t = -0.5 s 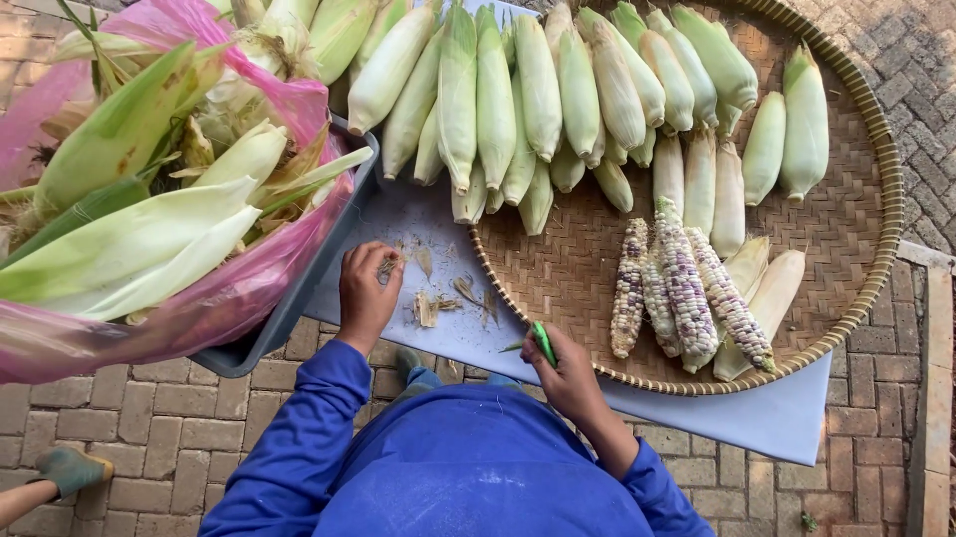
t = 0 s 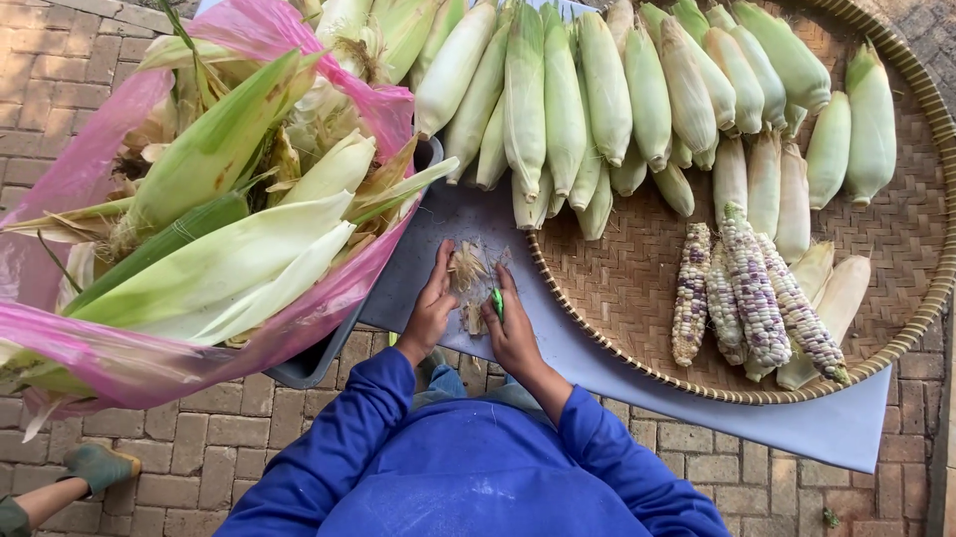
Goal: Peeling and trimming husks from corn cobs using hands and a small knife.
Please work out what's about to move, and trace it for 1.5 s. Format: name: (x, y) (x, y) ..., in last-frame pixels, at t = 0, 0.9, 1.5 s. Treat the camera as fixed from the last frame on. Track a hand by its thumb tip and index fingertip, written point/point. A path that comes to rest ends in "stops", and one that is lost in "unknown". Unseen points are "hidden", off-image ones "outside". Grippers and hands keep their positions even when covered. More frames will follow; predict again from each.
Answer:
small green-handled knife: (497, 301) (458, 262) (286, 87)
left hand: (454, 304)/(446, 245) (423, 327)/(431, 292) (63, 404)/outside
right hand: (490, 305)/(501, 273) (465, 283)/(461, 271) (238, 203)/(278, 175)

